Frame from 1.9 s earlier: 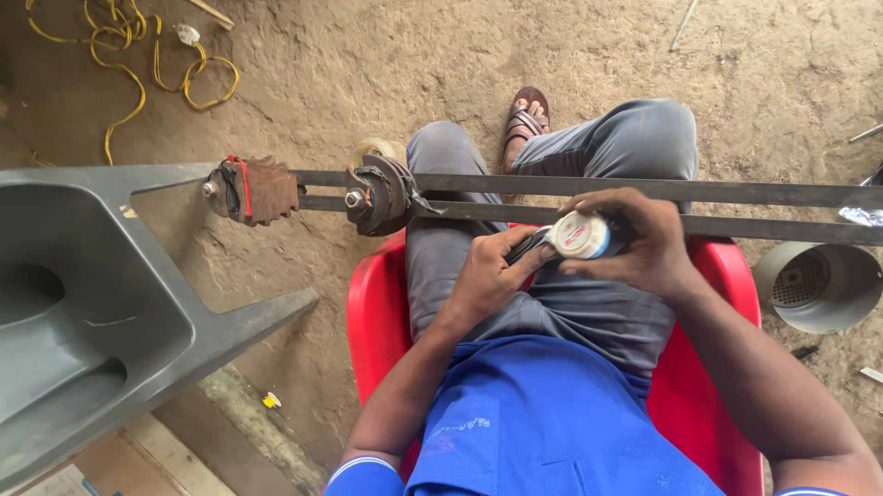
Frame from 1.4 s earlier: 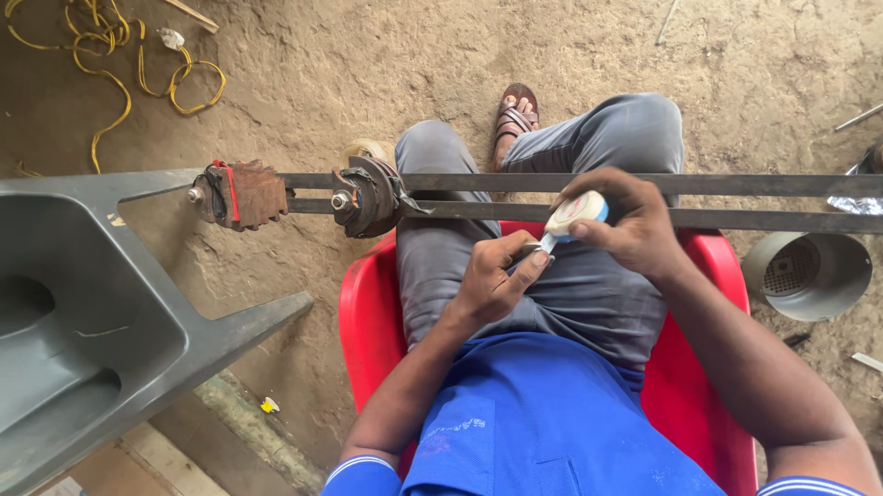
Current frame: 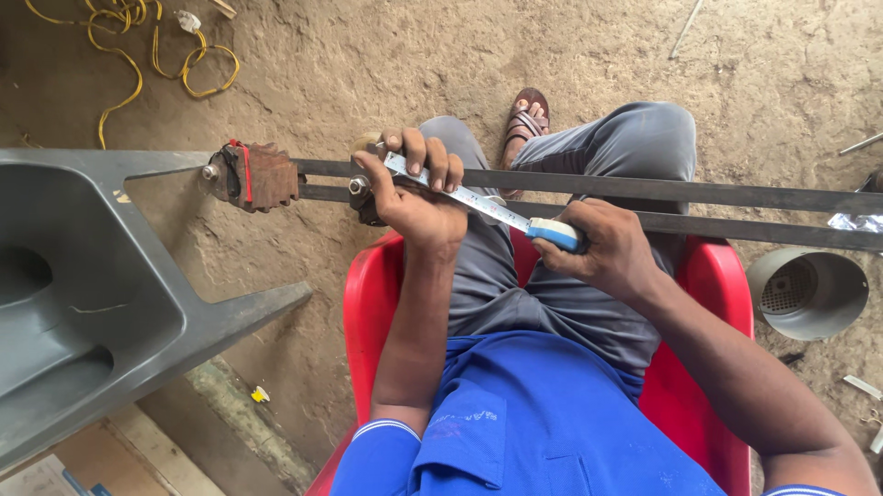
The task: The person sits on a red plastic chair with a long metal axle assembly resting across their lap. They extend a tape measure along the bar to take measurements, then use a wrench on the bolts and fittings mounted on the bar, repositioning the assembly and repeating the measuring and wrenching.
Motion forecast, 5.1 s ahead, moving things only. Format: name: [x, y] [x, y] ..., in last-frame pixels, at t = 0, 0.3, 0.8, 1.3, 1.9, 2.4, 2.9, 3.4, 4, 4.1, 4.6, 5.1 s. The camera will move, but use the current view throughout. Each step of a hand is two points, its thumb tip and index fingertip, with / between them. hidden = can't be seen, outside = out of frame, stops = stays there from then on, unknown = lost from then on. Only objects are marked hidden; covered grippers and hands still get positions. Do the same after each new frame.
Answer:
blue and white tape measure: [553, 234] [549, 238] [552, 240] [555, 239] [550, 242] [558, 241] [600, 200] [599, 193] [599, 194] [599, 192] [599, 193] [603, 187]
bunch of steel wrenches: [428, 179] [440, 184] [502, 222] [517, 223] [520, 226] [536, 258] [540, 276] [553, 264] [550, 258] [549, 261] [546, 263] [561, 245]
left hand: [354, 154]/[400, 146] [374, 139]/[410, 142] [476, 143]/[494, 161] [479, 144]/[513, 178] [538, 160]/[532, 171] [534, 180]/[563, 205] [587, 238]/[591, 238] [599, 244]/[597, 222] [583, 227]/[590, 225] [570, 217]/[587, 227] [560, 221]/[586, 229] [570, 207]/[587, 229]
right hand: [541, 250]/[559, 232] [539, 257]/[549, 229] [544, 268]/[556, 226] [548, 263]/[561, 230] [550, 269]/[542, 230] [560, 271]/[558, 211] [584, 233]/[608, 166] [590, 225]/[608, 165] [590, 226]/[606, 166] [592, 224]/[607, 165] [592, 226]/[607, 164] [593, 218]/[612, 157]

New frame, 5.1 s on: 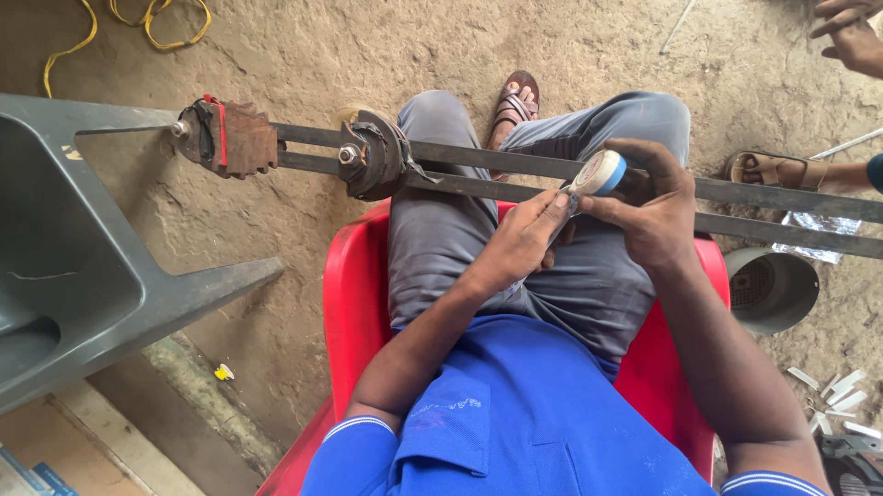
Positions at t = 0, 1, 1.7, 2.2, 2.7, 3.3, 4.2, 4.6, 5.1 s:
blue and white tape measure: [597, 175] [614, 163] [610, 182] [605, 185] [602, 192] [560, 211] [535, 220] [535, 225] [546, 234]
bunch of steel wrenches: [550, 231] [564, 220] [557, 220] [558, 220] [545, 206] [521, 209] [452, 167] [424, 161] [491, 187]
left hand: [562, 194]/[577, 217] [567, 200]/[582, 206] [593, 243]/[571, 203] [588, 234]/[557, 191] [577, 228]/[560, 184] [505, 193]/[512, 150] [382, 129]/[422, 110] [346, 122]/[382, 107] [454, 122]/[479, 133]
right hand: [586, 206]/[609, 145] [613, 182]/[629, 134] [605, 207]/[616, 154] [606, 204]/[612, 158] [598, 214]/[607, 176] [557, 239]/[578, 215] [536, 245]/[562, 221] [533, 248]/[557, 223] [555, 246]/[534, 211]

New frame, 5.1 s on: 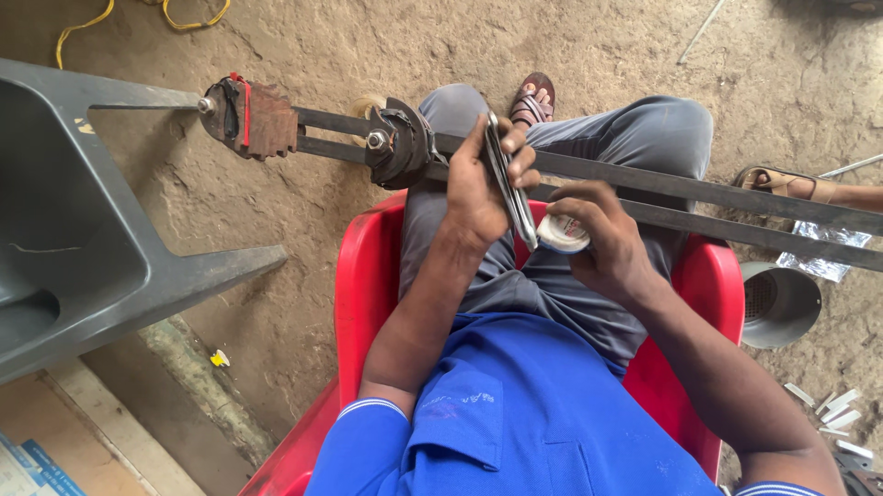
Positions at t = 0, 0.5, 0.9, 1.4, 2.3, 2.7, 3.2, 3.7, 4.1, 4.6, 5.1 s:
blue and white tape measure: [563, 233] [545, 258] [575, 233] [617, 207] [626, 192] [650, 180] [667, 176] [677, 171] [663, 180] [610, 212] [587, 229]
bunch of steel wrenches: [510, 183] [527, 206] [539, 215] [548, 247] [580, 215] [594, 208] [604, 210] [606, 216] [606, 215] [563, 213] [540, 215]
left hand: [477, 116]/[502, 129] [511, 126]/[538, 173] [554, 165]/[547, 197] [591, 261]/[601, 226] [612, 228]/[604, 208] [599, 218]/[596, 214] [597, 222]/[598, 228] [608, 228]/[610, 231] [594, 222]/[605, 224] [592, 220]/[587, 197] [519, 180]/[549, 202]
right hand: [571, 246]/[553, 209] [536, 289]/[536, 227] [559, 259]/[565, 197] [585, 233]/[620, 166] [603, 215]/[636, 165] [624, 200]/[652, 153] [647, 187]/[670, 152] [679, 167]/[672, 148] [656, 174]/[655, 158] [590, 223]/[606, 203] [565, 241]/[587, 218]

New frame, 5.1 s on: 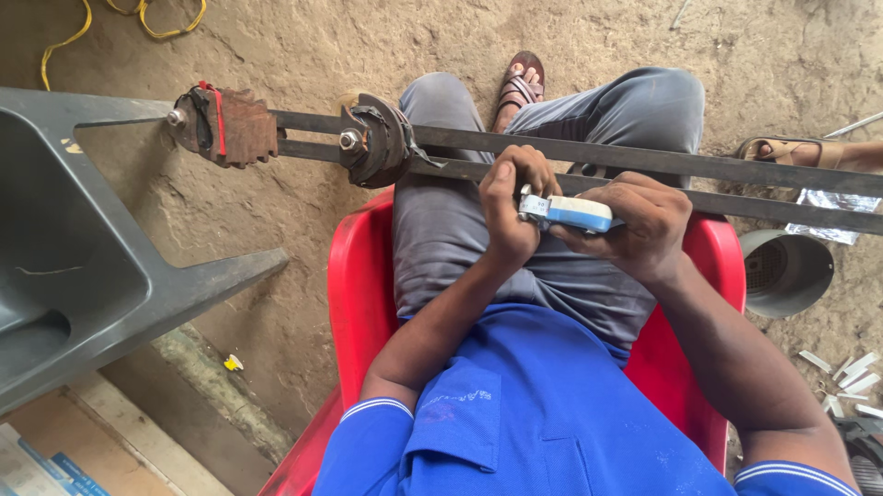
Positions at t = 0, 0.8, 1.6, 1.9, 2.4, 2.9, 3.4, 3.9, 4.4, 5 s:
blue and white tape measure: [577, 214] [556, 214] [556, 209] [551, 214] [531, 222] [534, 211] [606, 166] [550, 211] [535, 208] [554, 207]
bunch of steel wrenches: [527, 203] [476, 178] [445, 179] [514, 215] [507, 220] [514, 220] [557, 165] [484, 199] [480, 180] [519, 172]
left hand: [502, 168]/[536, 188] [416, 126]/[471, 162] [381, 124]/[439, 162] [493, 141]/[514, 186] [489, 155]/[507, 192] [505, 161]/[522, 178] [539, 194]/[542, 179] [476, 209]/[474, 194] [483, 196]/[470, 150] [490, 164]/[491, 121]
right hand: [555, 227]/[576, 202] [542, 228]/[562, 207] [557, 239]/[554, 195] [543, 236]/[534, 202] [516, 248]/[513, 205] [514, 229]/[510, 213] [582, 166]/[577, 159] [533, 239]/[520, 192] [525, 216]/[522, 208] [535, 208]/[527, 191]

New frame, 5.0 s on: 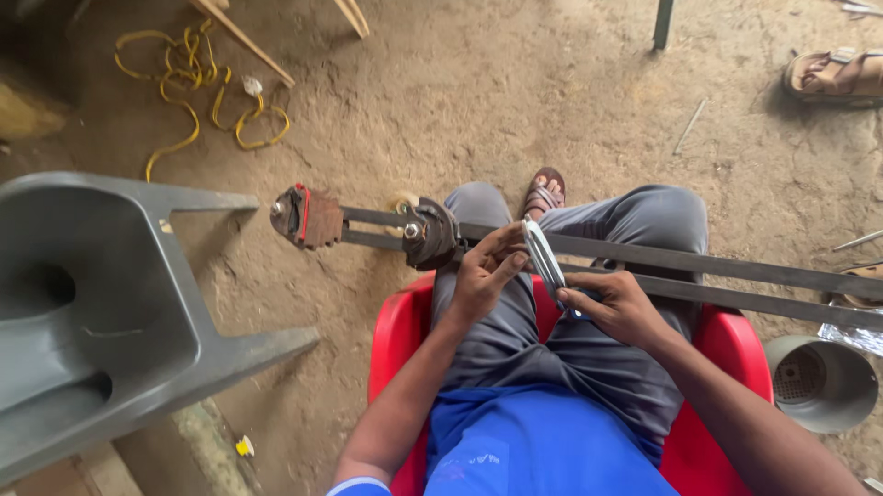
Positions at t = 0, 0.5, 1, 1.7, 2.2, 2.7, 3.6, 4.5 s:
blue and white tape measure: [579, 296] [571, 300] [591, 277] [598, 283] [601, 285] [577, 275] [563, 260] [570, 263]
bunch of steel wrenches: [546, 265] [539, 273] [550, 276] [553, 284] [559, 285] [548, 284] [558, 288] [545, 287]
left hand: [521, 256]/[522, 221] [534, 272]/[536, 255] [551, 289]/[556, 266] [542, 296]/[554, 272] [530, 291]/[563, 284] [529, 295]/[553, 281] [550, 295]/[546, 285] [543, 301]/[543, 282]
right hand: [561, 297]/[554, 282] [555, 308]/[551, 283] [573, 298]/[580, 270] [582, 301]/[577, 274] [583, 305]/[577, 278] [589, 306]/[582, 264] [584, 304]/[575, 273] [585, 282]/[574, 265]

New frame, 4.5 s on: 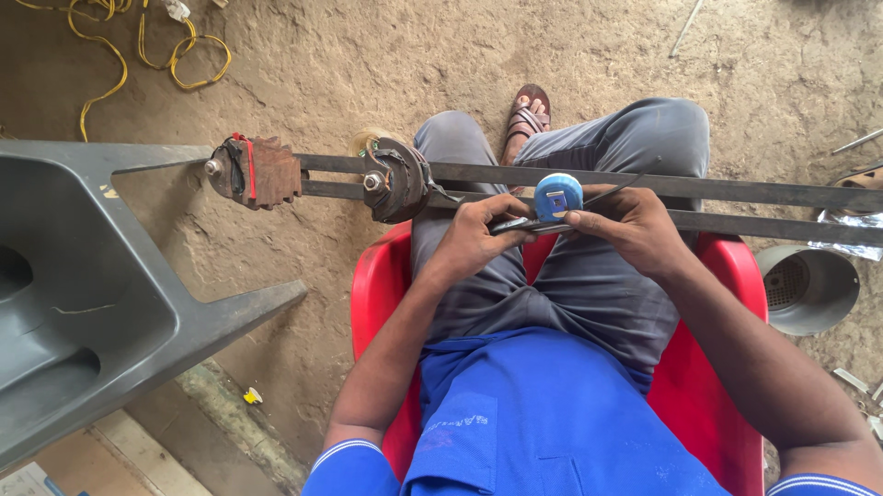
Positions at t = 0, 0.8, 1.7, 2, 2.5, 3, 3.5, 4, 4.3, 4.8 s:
blue and white tape measure: [557, 197] [546, 205] [503, 162] [502, 159] [517, 160] [492, 174] [553, 222] [563, 216] [564, 209] [617, 237]
bunch of steel wrenches: [531, 226] [536, 229] [537, 206] [539, 201] [540, 230] [535, 223] [572, 181] [598, 174] [609, 186] [669, 141]
left hand: [530, 240]/[529, 220] [521, 230]/[513, 219] [474, 197]/[458, 173] [504, 204]/[487, 158] [506, 203]/[544, 191] [511, 193]/[531, 181] [513, 257]/[509, 150] [524, 240]/[537, 195] [529, 245]/[548, 198] [549, 242]/[553, 225]
right hand: [574, 217]/[562, 198] [570, 232]/[562, 215] [556, 229]/[558, 216] [559, 222]/[556, 197] [562, 246]/[551, 269] [561, 234]/[549, 264] [597, 206]/[557, 210] [606, 208]/[577, 218] [599, 206]/[598, 209] [679, 152]/[639, 183]

